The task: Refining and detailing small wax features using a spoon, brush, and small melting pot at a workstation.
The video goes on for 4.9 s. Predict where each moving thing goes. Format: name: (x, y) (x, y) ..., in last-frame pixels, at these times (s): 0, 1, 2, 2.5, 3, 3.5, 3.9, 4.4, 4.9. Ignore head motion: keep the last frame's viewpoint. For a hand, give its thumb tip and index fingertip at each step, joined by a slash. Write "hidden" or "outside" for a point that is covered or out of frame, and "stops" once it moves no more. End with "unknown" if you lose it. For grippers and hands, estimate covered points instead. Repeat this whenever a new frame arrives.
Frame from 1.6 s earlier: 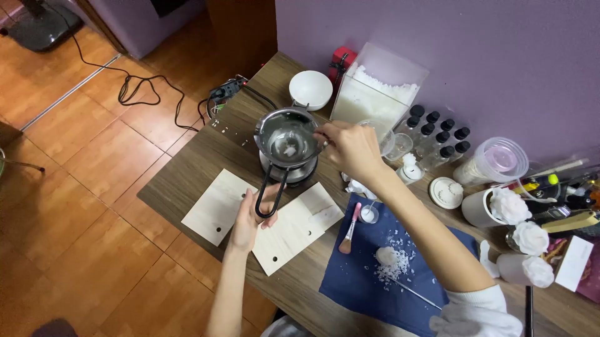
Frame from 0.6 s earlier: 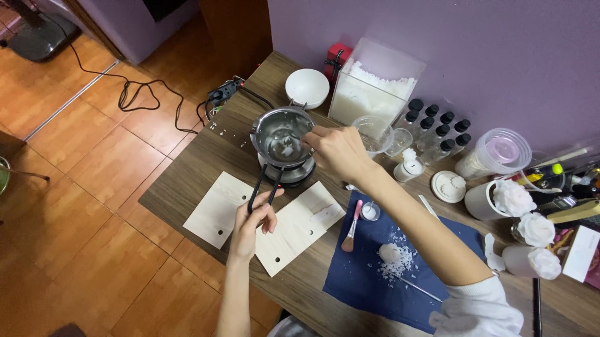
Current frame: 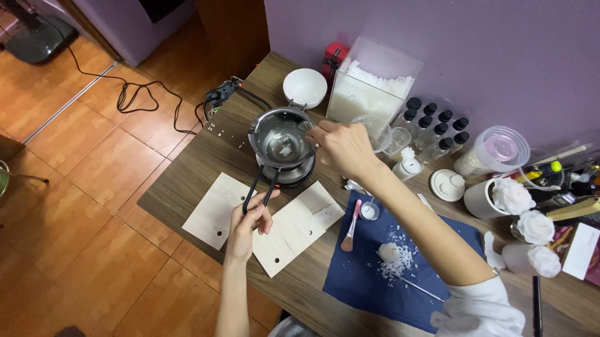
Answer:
metal spoon: (304, 133) (304, 145) (299, 137) (300, 137) (301, 135) (311, 138) (303, 144) (302, 143) (297, 147)
left hand: (262, 206)/(278, 191) (252, 197)/(260, 192) (259, 204)/(264, 201) (273, 212)/(247, 195) (275, 186)/(262, 176) (272, 188)/(262, 177) (277, 187)/(264, 178) (280, 192)/(267, 183) (277, 193)/(266, 183)
right hand: (328, 145)/(324, 146) (307, 145)/(305, 140) (301, 135)/(295, 134) (315, 138)/(300, 135) (313, 150)/(309, 147) (308, 134)/(304, 134) (311, 154)/(308, 152) (306, 140)/(297, 139) (298, 144)/(290, 144)

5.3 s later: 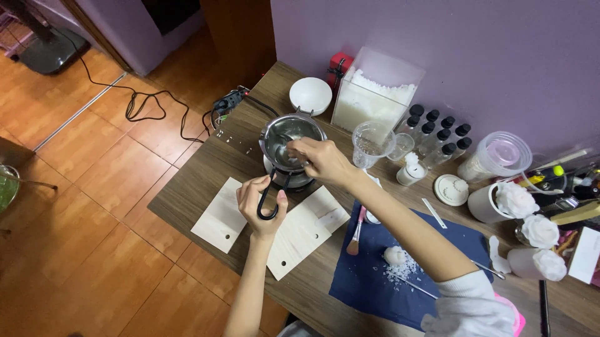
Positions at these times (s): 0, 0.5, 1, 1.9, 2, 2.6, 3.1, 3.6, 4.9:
metal spoon: (294, 150) (308, 143) (305, 140) (307, 137) (303, 138) (292, 149) (313, 141) (298, 142) (306, 141)
left hand: (280, 190)/(272, 182) (285, 191)/(273, 183) (283, 192)/(273, 183) (275, 193)/(269, 184) (273, 192)/(268, 183) (273, 191)/(267, 183) (270, 190)/(264, 182) (273, 191)/(266, 184) (233, 127)/(244, 126)
right hand: (298, 154)/(291, 154) (312, 147)/(306, 146) (303, 134)/(296, 132) (303, 131)/(304, 135) (302, 128)/(298, 133) (289, 145)/(287, 147) (316, 143)/(314, 143) (301, 144)/(295, 145) (301, 134)/(299, 138)

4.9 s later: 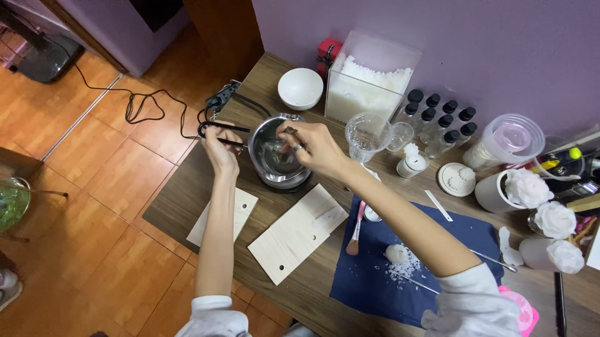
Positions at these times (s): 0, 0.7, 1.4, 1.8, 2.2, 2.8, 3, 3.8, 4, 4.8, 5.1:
metal spoon: (288, 143) (281, 151) (287, 147) (281, 135) (270, 145) (279, 141) (279, 144) (275, 148) (281, 142) (273, 150) (274, 152)
left hand: (218, 128)/(230, 127) (225, 110)/(239, 111) (231, 107)/(244, 111) (229, 114)/(240, 113) (229, 115)/(220, 119) (228, 113)/(224, 122) (230, 113)/(225, 122) (230, 111)/(229, 120) (229, 113)/(228, 120) (239, 104)/(241, 111) (240, 104)/(243, 109)
right hand: (281, 136)/(280, 140) (275, 150)/(273, 154) (282, 136)/(280, 135) (268, 128)/(267, 132) (259, 144)/(263, 152) (271, 133)/(271, 139) (267, 136)/(267, 145) (265, 145)/(269, 154) (270, 133)/(274, 143) (263, 149)/(267, 158) (266, 151)/(267, 159)

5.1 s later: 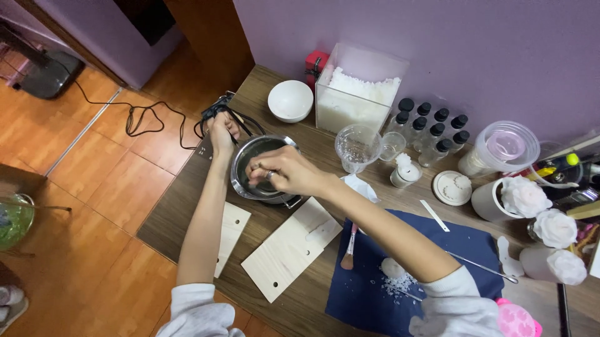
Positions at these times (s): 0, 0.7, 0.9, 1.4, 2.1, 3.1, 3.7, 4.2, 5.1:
steel melting pot with black handle: (263, 168) (263, 167) (263, 166) (266, 170) (261, 176) (257, 181) (258, 180) (257, 179) (260, 176)
metal spoon: (257, 172) (254, 171) (255, 174) (270, 157) (252, 168) (255, 178) (257, 178) (265, 179) (274, 176)
left hand: (230, 118)/(233, 124) (231, 118)/(237, 121) (229, 118)/(233, 123) (207, 137)/(216, 134) (228, 223)/(250, 219) (264, 214)/(286, 225) (264, 214)/(286, 226) (263, 213)/(286, 224) (267, 211)/(289, 221)
right hand: (249, 171)/(251, 179) (244, 170)/(244, 178) (246, 171)/(249, 181) (260, 138)/(262, 154) (255, 168)/(253, 164) (267, 161)/(271, 162) (268, 164)/(273, 165) (277, 163)/(287, 169) (290, 162)/(299, 173)

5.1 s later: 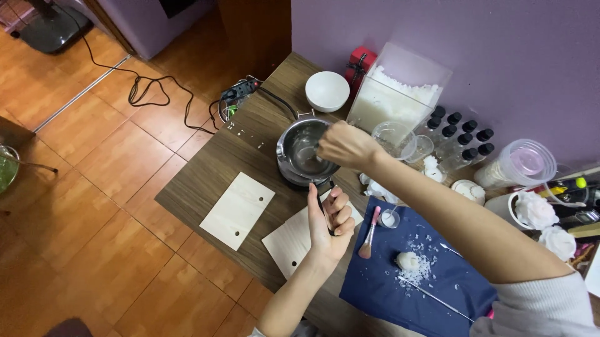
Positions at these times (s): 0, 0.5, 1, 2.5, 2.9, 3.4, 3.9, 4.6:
metal spoon: (318, 154) (316, 151) (308, 152) (329, 149) (334, 153) (331, 157) (340, 150) (340, 136)
right hand: (336, 143)/(343, 154) (332, 149)/(337, 156) (327, 137)/(329, 145) (346, 147)/(350, 146) (345, 153)/(348, 148) (340, 154)/(343, 151) (335, 159)/(339, 158) (354, 139)/(356, 137)

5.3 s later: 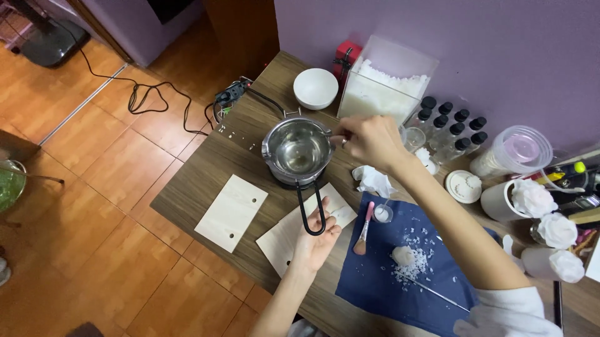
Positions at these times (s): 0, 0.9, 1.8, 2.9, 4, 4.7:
steel melting pot with black handle: (297, 151) (295, 145) (295, 145) (293, 149) (321, 174) (424, 205)
metal spoon: (334, 137) (501, 220) (474, 240) (460, 278) (478, 277) (478, 277)
left hand: (322, 210)/(327, 200) (299, 209)/(299, 217) (289, 189)/(320, 181) (312, 197)/(318, 185) (337, 242)/(346, 224) (445, 289)/(439, 273)
right hand: (337, 140)/(342, 137) (492, 242)/(500, 240) (476, 252)/(483, 259) (454, 298)/(443, 284) (419, 314)/(418, 331) (445, 295)/(420, 270)

